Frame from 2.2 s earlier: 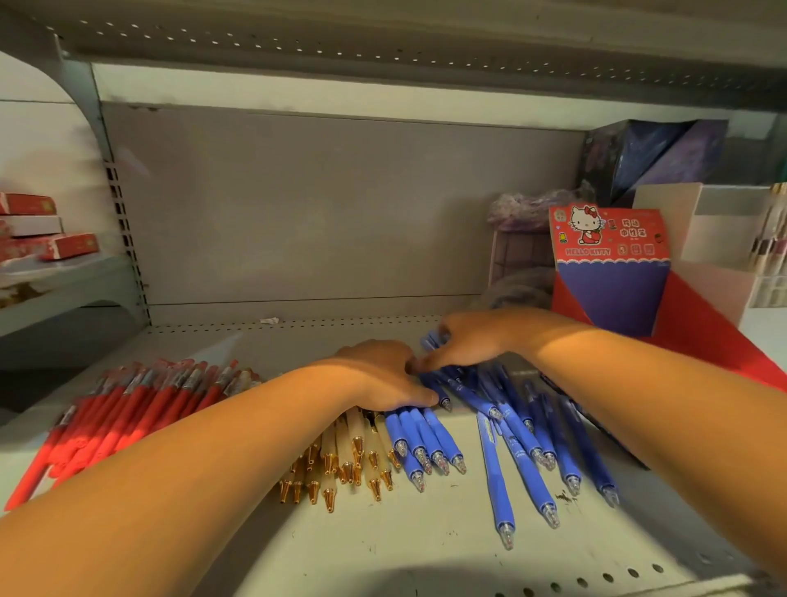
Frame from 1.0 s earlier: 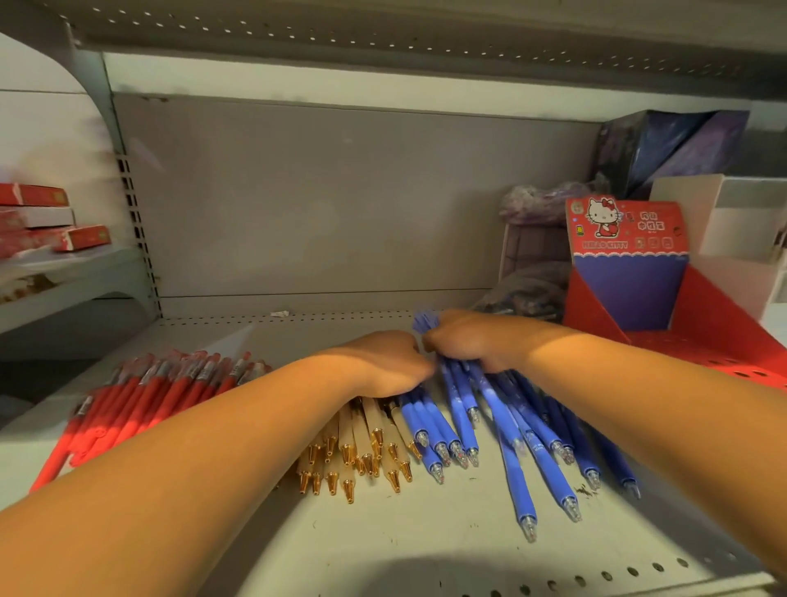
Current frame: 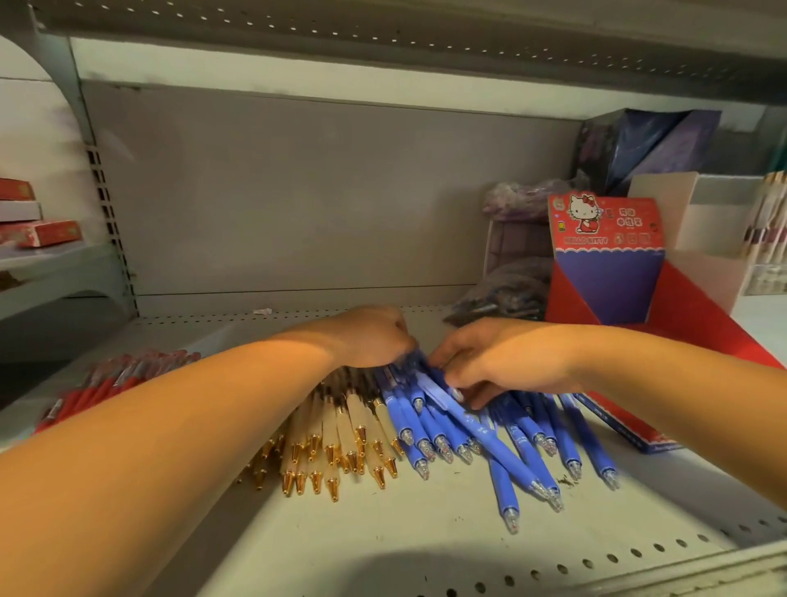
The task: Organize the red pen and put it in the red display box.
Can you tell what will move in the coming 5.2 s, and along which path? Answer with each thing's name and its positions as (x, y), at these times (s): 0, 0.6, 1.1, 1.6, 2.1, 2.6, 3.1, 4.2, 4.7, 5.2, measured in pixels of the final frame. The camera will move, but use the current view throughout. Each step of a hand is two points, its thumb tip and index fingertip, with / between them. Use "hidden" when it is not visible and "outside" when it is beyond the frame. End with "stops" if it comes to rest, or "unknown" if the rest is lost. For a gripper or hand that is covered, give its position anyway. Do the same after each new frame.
bunch of blue pens: (421, 406) (419, 409) (417, 411) (427, 412) (428, 418) (430, 415) (437, 420) (443, 418) (441, 418) (455, 417)
blue pen: (502, 480) (502, 480) (502, 480) (502, 480) (508, 472) (469, 424) hidden hidden hidden hidden
blue pen: (529, 455) (529, 455) (529, 455) (529, 455) (529, 455) (529, 455) (522, 449) (519, 449) (513, 448) (495, 415)
left hand: (417, 337)/(407, 337) (461, 353)/(426, 367) (445, 351)/(418, 368) (455, 376)/(447, 372) (476, 402)/(466, 385) (464, 392)/(446, 362) (486, 401)/(452, 372) (477, 383)/(445, 380) (475, 381)/(446, 385) (475, 382)/(474, 361)
right hand: (447, 381)/(430, 376) (520, 512)/(441, 396) (509, 484)/(450, 413) (457, 416)/(450, 402) (478, 446)/(486, 433) (464, 396)/(463, 396) (454, 358)/(471, 352) (482, 375)/(490, 381) (554, 503)/(489, 400) (500, 400)/(492, 383)

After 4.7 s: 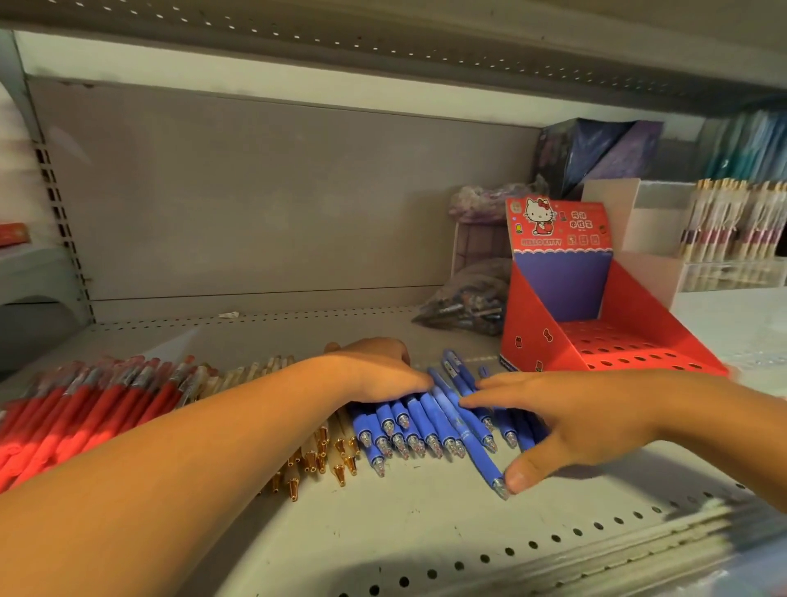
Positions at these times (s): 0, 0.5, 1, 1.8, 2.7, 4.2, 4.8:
bunch of blue pens: (406, 416) (418, 414) (420, 409) (416, 406) (422, 415) (417, 416) (414, 411)
blue pen: (470, 441) (454, 410) hidden hidden hidden hidden hidden
left hand: (438, 378)/(411, 383) (437, 379)/(438, 360) (435, 373)/(444, 372) (414, 340)/(419, 342) (459, 377)/(439, 365) (457, 363)/(441, 366) (411, 332)/(406, 347)
right hand: (506, 491)/(449, 396) (458, 396)/(452, 380) (487, 399)/(485, 382) (417, 371)/(418, 357) (468, 384)/(470, 383) (473, 449)/(457, 396) (463, 443)/(430, 387)

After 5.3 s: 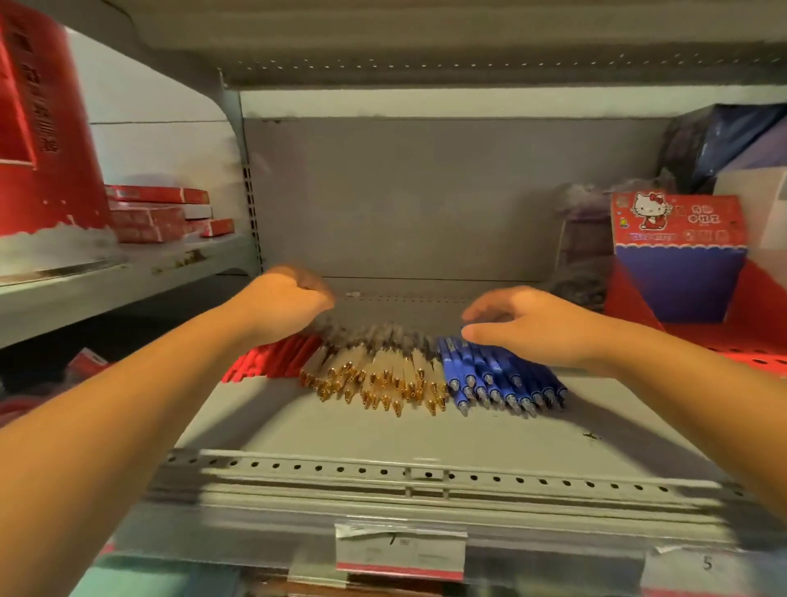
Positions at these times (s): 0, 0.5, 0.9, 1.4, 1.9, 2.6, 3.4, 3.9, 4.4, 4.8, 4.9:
bunch of red pens: (256, 361) (256, 361) (251, 355) (260, 357) (242, 358) (242, 353) (238, 322) (291, 264) (465, 272) (661, 271) (659, 257)
red pen with clear cap: hidden hidden hidden hidden hidden (276, 335) (292, 313) (276, 280) (572, 325) outside outside
left hand: (328, 301)/(327, 313) (213, 317)/(203, 322) (246, 323)/(226, 314) (272, 321)/(272, 331) (267, 344)/(249, 338) (247, 353)/(224, 377) (242, 323)/(244, 324) (298, 265)/(298, 245) (495, 303)/(484, 282) (738, 305)/(722, 274) (729, 277)/(719, 261)
right hand: (461, 328)/(457, 319) (295, 318)/(313, 312) (269, 321)/(281, 322) (288, 336)/(292, 338) (286, 332)/(295, 337) (290, 326)/(292, 328) (306, 304)/(310, 313) (326, 271)/(346, 231) (579, 306)/(612, 257) outside outside

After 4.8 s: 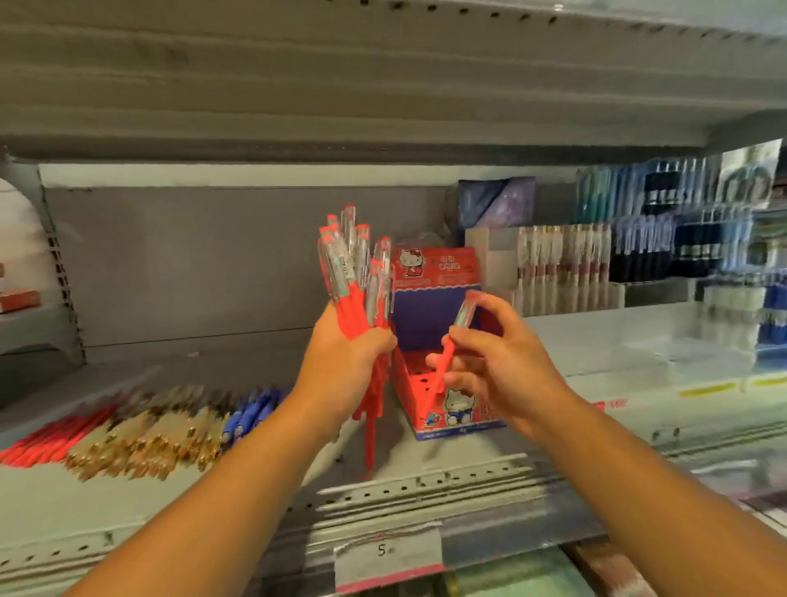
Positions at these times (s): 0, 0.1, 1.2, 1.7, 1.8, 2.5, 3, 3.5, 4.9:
bunch of red pens: (362, 318) (371, 305) (373, 295) (389, 299) (388, 300) (382, 290) (377, 291) (392, 293) (384, 299)
red pen with clear cap: (446, 353) (463, 337) (415, 312) (419, 318) stops
red pen with clear cap: hidden hidden hidden (411, 292) (412, 293) (430, 309) (418, 324) (425, 321) (425, 321)
red pen with clear cap: hidden hidden hidden hidden hidden hidden hidden (415, 281) (441, 309)
red pen with clear cap: hidden hidden hidden hidden hidden hidden hidden (397, 371) (378, 369)
left hand: (390, 340)/(383, 318) (401, 318)/(392, 307) (392, 307)/(389, 292) (408, 314)/(410, 307) (410, 311)/(408, 304) (403, 305)/(400, 296) (401, 301)/(398, 296) (420, 306)/(417, 306) (411, 300)/(404, 298)
right hand: (445, 331)/(456, 294) (453, 321)/(465, 281) (411, 310)/(404, 290) (412, 290)/(419, 273) (413, 294)/(420, 276) (431, 290)/(431, 269) (420, 313)/(404, 292) (418, 285)/(412, 274) (430, 283)/(442, 266)

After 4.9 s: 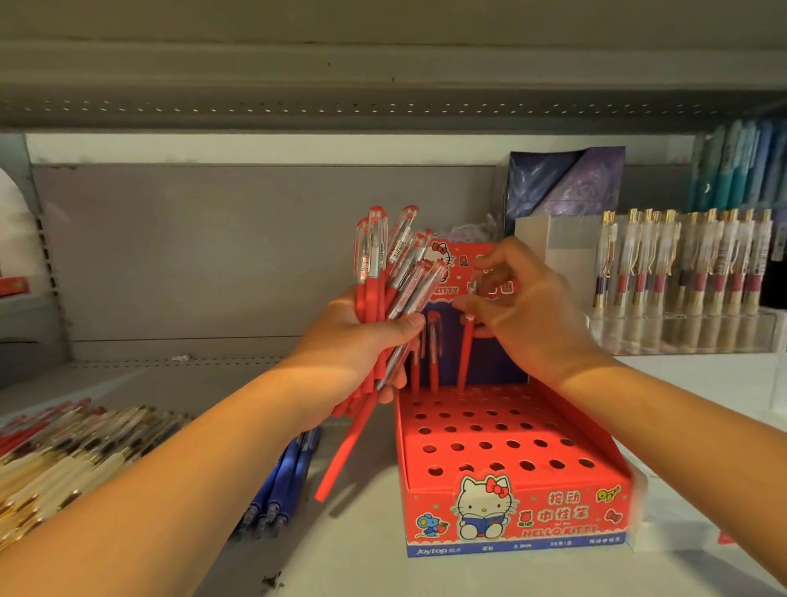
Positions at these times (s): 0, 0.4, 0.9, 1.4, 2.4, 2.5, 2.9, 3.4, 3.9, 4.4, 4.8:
bunch of red pens: (379, 314) (381, 313) (381, 312) (386, 309) (374, 310) (375, 309) (369, 301) (367, 291) (376, 299) (357, 286) (362, 288)
red pen with clear cap: (467, 335) (467, 335) (461, 349) (453, 357) stops
red pen with clear cap: hidden hidden hidden (416, 319) (476, 332) (477, 335) (473, 350) (469, 363) stops
red pen with clear cap: (360, 422) (361, 422) (362, 424) (360, 422) (349, 415) (353, 413) (369, 402) (381, 400) (386, 409) (405, 343) (486, 330)
left hand: (420, 318)/(410, 315) (423, 319)/(414, 313) (426, 319)/(416, 313) (427, 317)/(419, 316) (409, 332)/(400, 314) (416, 328)/(403, 311) (408, 311)/(406, 297) (414, 300)/(409, 284) (421, 306)/(419, 296) (398, 290)/(396, 274) (401, 296)/(399, 279)
right hand: (455, 293)/(473, 269) (466, 285)/(471, 267) (466, 307)/(467, 297) (440, 287)/(437, 266) (472, 281)/(466, 263) (470, 283)/(465, 268) (476, 305)/(461, 292) (406, 331)/(408, 301) (406, 337)/(413, 314) (434, 292)/(439, 292) (477, 275)/(484, 258)

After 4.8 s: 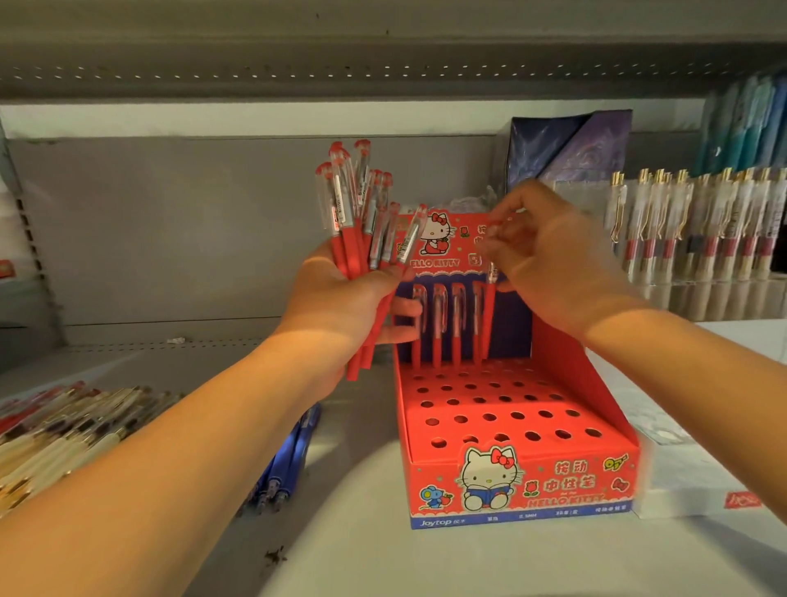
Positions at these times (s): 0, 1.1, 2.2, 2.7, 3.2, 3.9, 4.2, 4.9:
bunch of red pens: (359, 259) (376, 265) (376, 261) (378, 263) (386, 269) (356, 251) (360, 252) (376, 264)
red pen with clear cap: (489, 299) (501, 317) (494, 331) stops
red pen with clear cap: hidden hidden (514, 304) (516, 317) (514, 335) stops
red pen with clear cap: hidden hidden hidden hidden (422, 285) (442, 312) (432, 330) (417, 343)
red pen with clear cap: hidden hidden hidden hidden (426, 238) (407, 231) (411, 231) (435, 248)
left hand: (400, 267)/(397, 249) (416, 275)/(413, 253) (414, 278)/(416, 269) (416, 279)/(417, 272) (434, 286)/(438, 282) (398, 259)/(398, 251) (403, 260)/(402, 250) (421, 272)/(427, 264)
right hand: (479, 243)/(487, 225) (523, 293)/(512, 291) (514, 257)/(499, 235) (543, 291)/(513, 267) (437, 245)/(444, 236) (447, 261)/(465, 237) (427, 287)/(451, 263) (448, 239)/(447, 219)

